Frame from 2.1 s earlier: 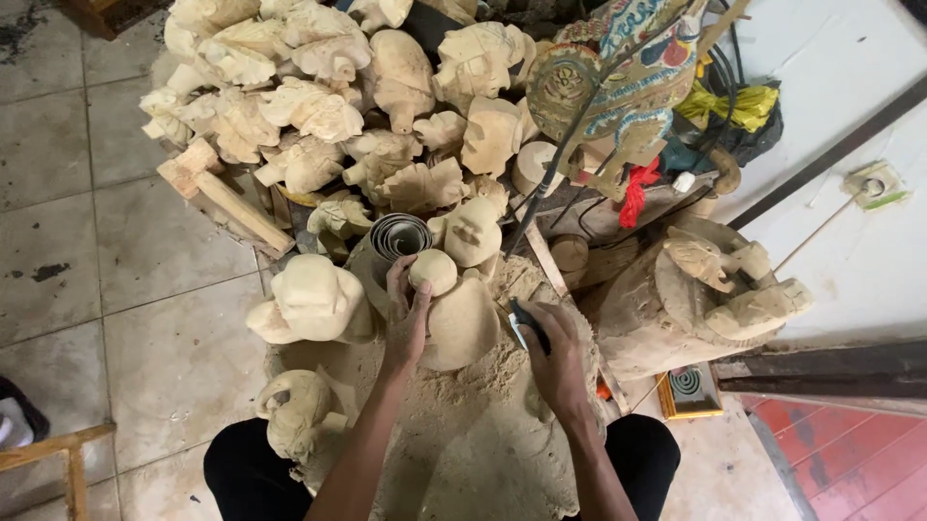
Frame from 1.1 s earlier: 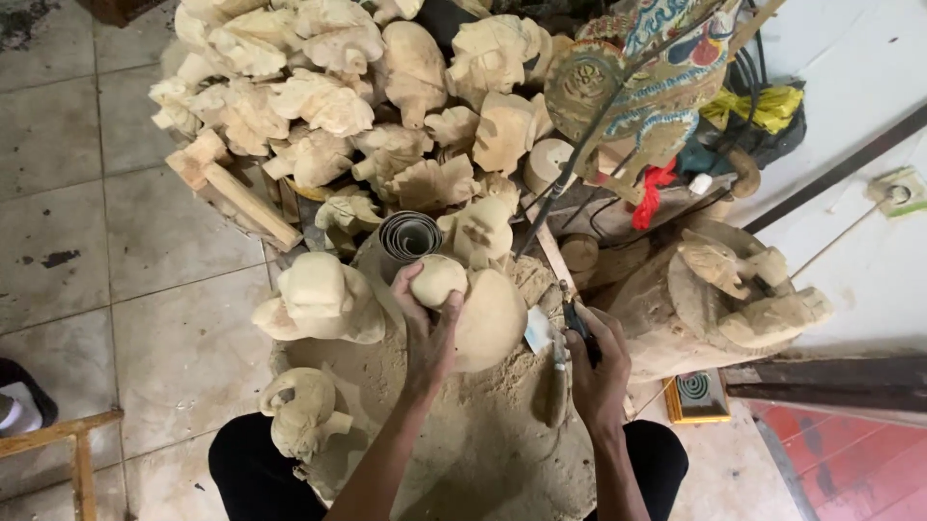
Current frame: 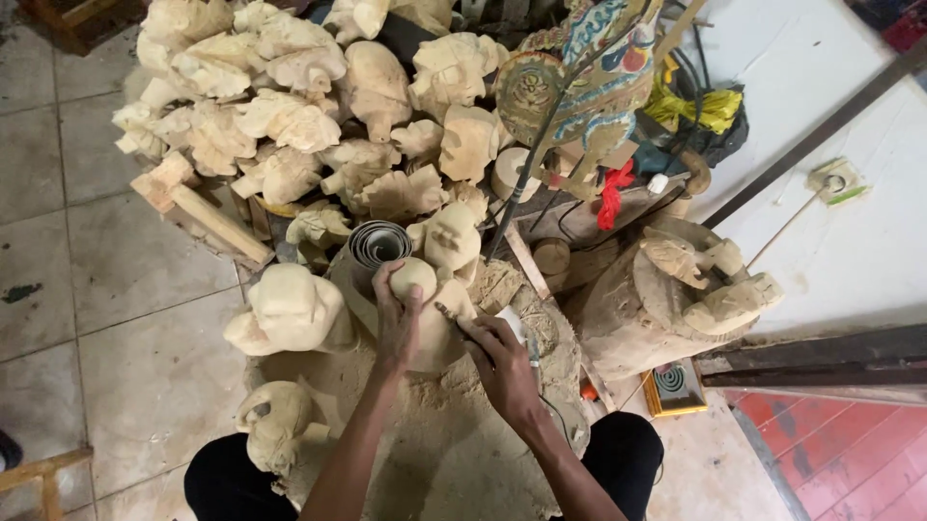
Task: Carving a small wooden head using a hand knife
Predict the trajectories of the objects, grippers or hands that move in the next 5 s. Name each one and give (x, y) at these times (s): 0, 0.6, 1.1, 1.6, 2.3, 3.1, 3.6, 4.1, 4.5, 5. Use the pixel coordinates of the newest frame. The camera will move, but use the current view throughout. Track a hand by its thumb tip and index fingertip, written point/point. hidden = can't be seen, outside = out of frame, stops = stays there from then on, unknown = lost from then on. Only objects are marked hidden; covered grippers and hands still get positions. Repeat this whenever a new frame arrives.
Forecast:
dark corded rotary carving tool: (472, 340) (488, 330) (490, 328) (490, 327) (493, 333) (488, 339) (493, 340) (490, 341) stops
right hand: (467, 344)/(461, 324) (478, 332)/(475, 308) (481, 327)/(475, 305) (484, 325)/(478, 303) (482, 333)/(478, 310) (481, 342)/(480, 320) (483, 338)/(483, 312) (484, 345)/(486, 317) (483, 348)/(485, 319) (481, 353)/(483, 324)

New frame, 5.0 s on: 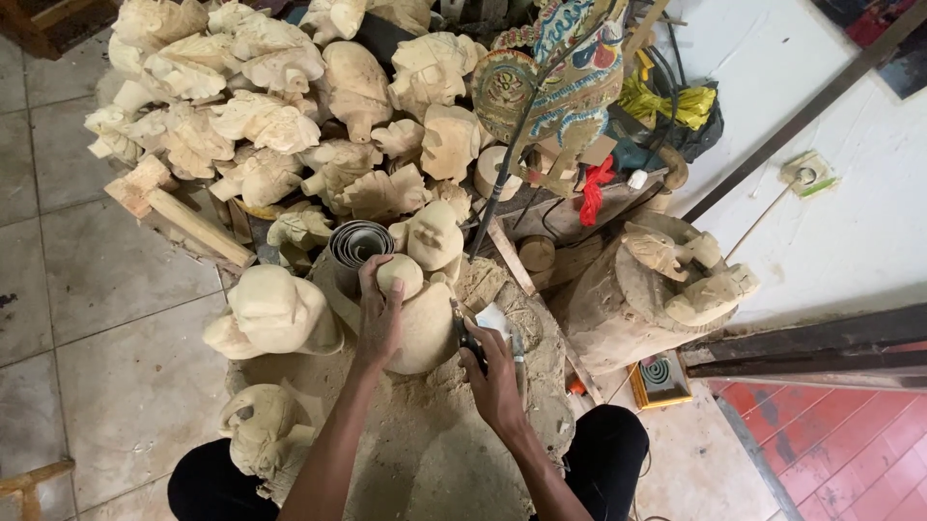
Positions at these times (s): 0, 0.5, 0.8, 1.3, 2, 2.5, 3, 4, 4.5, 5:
dark corded rotary carving tool: (472, 343) (450, 361) (472, 334) (441, 369) (451, 356) (448, 352) (449, 355) (455, 357) (445, 369) (448, 362)
left hand: (397, 280)/(389, 260) (396, 282)/(392, 260) (396, 283)/(392, 261) (401, 281)/(393, 259) (389, 287)/(392, 263) stops
right hand: (465, 350)/(467, 320) (443, 366)/(441, 338) (461, 334)/(464, 306) (433, 368)/(426, 343) (443, 357)/(434, 332) (440, 353)/(431, 326) (441, 358)/(433, 329) (444, 358)/(446, 336) (435, 372)/(426, 346) (436, 362)/(429, 335)

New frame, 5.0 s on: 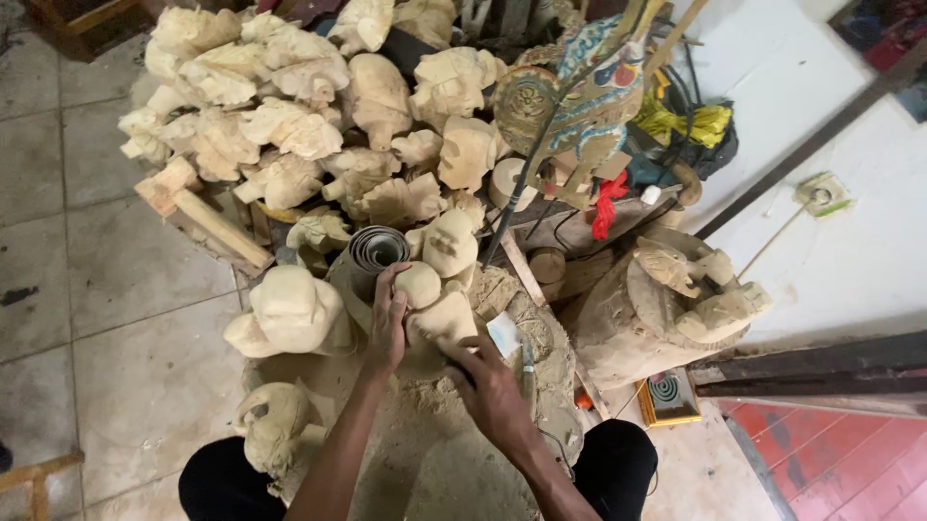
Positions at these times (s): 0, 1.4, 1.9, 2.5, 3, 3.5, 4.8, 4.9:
dark corded rotary carving tool: (459, 369) (477, 361) (523, 340) (499, 344) (499, 355) (505, 350) (500, 356) (501, 358)
left hand: (398, 293)/(409, 268) (449, 287)/(408, 260) (421, 292)/(408, 272) (399, 293)/(394, 265) stops
right hand: (447, 368)/(440, 341) (465, 363)/(466, 332) (516, 345)/(519, 315) (489, 351)/(484, 318) (486, 360)/(485, 331) (490, 353)/(490, 331) (484, 361)/(478, 334) (482, 361)/(476, 332)

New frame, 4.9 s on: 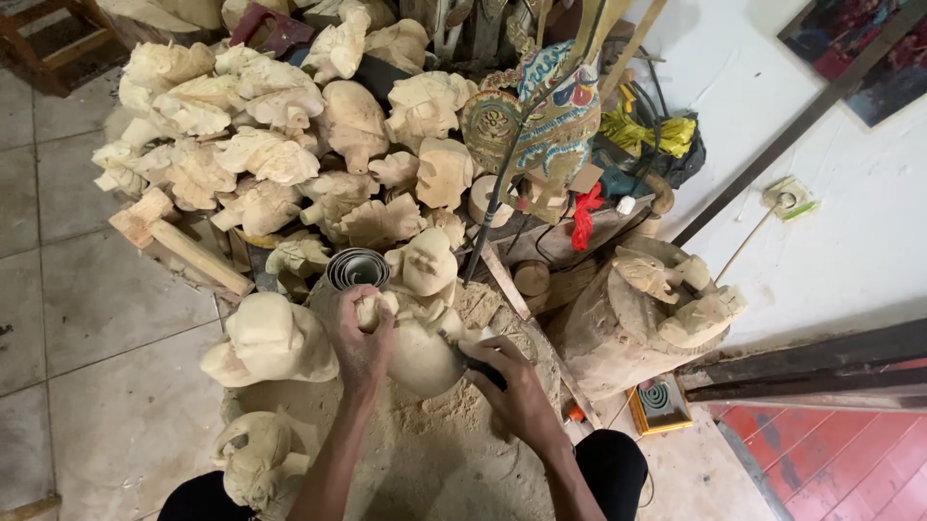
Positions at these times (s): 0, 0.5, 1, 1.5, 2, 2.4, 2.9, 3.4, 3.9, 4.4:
smooth pale wooden puppet head with round neck: (413, 346) (417, 341) (422, 341) (424, 333) (423, 321) (427, 325) (426, 321) (409, 332) stops
dark corded rotary carving tool: (484, 370) (474, 382) (479, 380) (477, 377) (466, 381) (473, 364) (471, 367) (470, 369) (461, 373) (463, 365)
left hand: (384, 306)/(374, 291) (389, 303)/(375, 289) (400, 310)/(385, 287) (403, 303)/(390, 289) (401, 314)/(393, 295) (422, 332)/(400, 306) (413, 339)/(392, 298) (435, 350)/(408, 301) (440, 337)/(414, 301) (438, 341)/(412, 300)
right hand: (465, 375)/(458, 345) (457, 386)/(458, 365) (464, 381)/(464, 355) (463, 377)/(462, 356) (454, 383)/(454, 356) (462, 370)/(464, 347) (457, 368)/(458, 366) (458, 375)/(457, 343) (445, 375)/(445, 355) (456, 362)/(448, 350)

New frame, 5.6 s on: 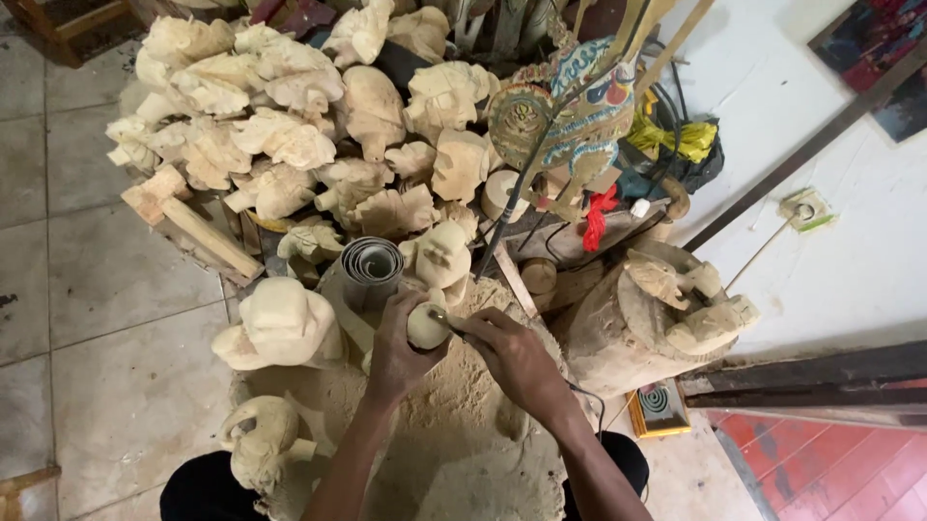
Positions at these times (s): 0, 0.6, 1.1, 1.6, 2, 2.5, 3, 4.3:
dark corded rotary carving tool: (475, 334) (471, 334) (473, 327) (484, 315) (489, 306) (488, 325) (485, 323) (486, 338)
right hand: (465, 341)/(455, 337) (461, 336)/(447, 330) (454, 325)/(444, 308) (471, 320)/(455, 308) (472, 312)/(459, 302) (477, 329)/(460, 321) (475, 330)/(461, 326) (470, 347)/(461, 336)

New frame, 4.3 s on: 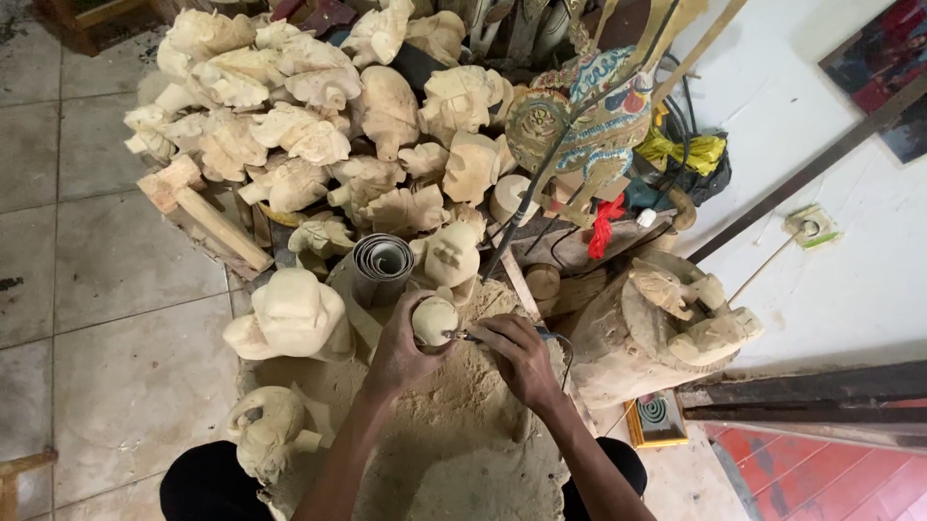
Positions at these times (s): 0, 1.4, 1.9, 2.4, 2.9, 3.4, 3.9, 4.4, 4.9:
smooth pale wooden puppet head with round neck: (432, 323) (437, 312) (442, 303) (432, 308) (432, 315) (439, 301) (443, 297) (416, 336) (408, 343)
dark corded rotary carving tool: (495, 336) (507, 315) (508, 321) (501, 319) (491, 322) (491, 321) (495, 317) (496, 323) (497, 329)
left hand: (457, 343)/(431, 290) (464, 332)/(445, 277) (466, 320)/(442, 272) (461, 310)/(430, 263) (463, 316)/(433, 261) (466, 320)/(435, 271) (466, 316)/(434, 277) (460, 321)/(423, 262) (442, 327)/(420, 259)
right hand: (479, 344)/(470, 333) (495, 316)/(486, 303) (489, 319)/(481, 308) (483, 314)/(477, 303) (479, 321)/(466, 306) (471, 320)/(466, 306) stops

